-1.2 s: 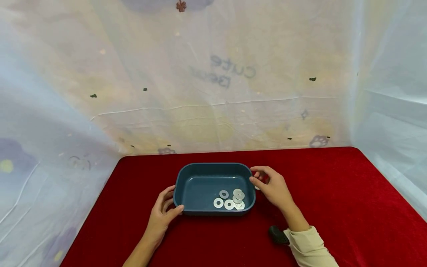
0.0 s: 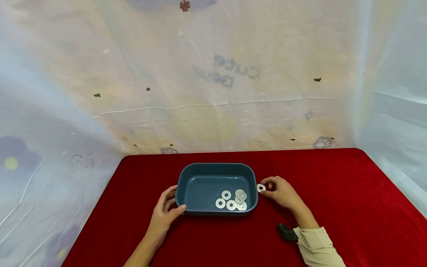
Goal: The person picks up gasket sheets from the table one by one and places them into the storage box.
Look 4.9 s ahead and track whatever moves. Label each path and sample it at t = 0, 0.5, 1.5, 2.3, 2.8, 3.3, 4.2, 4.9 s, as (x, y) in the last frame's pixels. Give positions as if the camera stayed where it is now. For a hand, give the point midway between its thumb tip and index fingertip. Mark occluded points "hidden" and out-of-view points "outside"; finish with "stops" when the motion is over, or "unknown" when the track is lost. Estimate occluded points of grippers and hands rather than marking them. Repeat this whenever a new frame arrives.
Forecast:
silver metal ring gasket: (261, 188) (263, 189) (264, 191) (267, 185) (270, 181) (270, 178) (258, 179) (247, 189)
right hand: (259, 189) (261, 190) (261, 193) (264, 188) (267, 183) (268, 181) (255, 182) (251, 184)

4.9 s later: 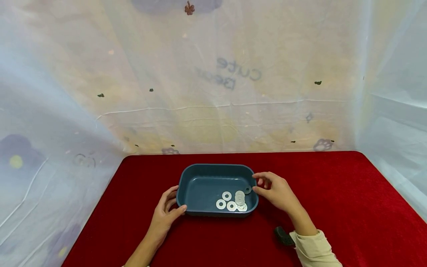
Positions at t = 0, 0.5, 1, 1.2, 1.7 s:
right hand: (251, 185) (254, 183) (259, 181) (261, 180) unknown

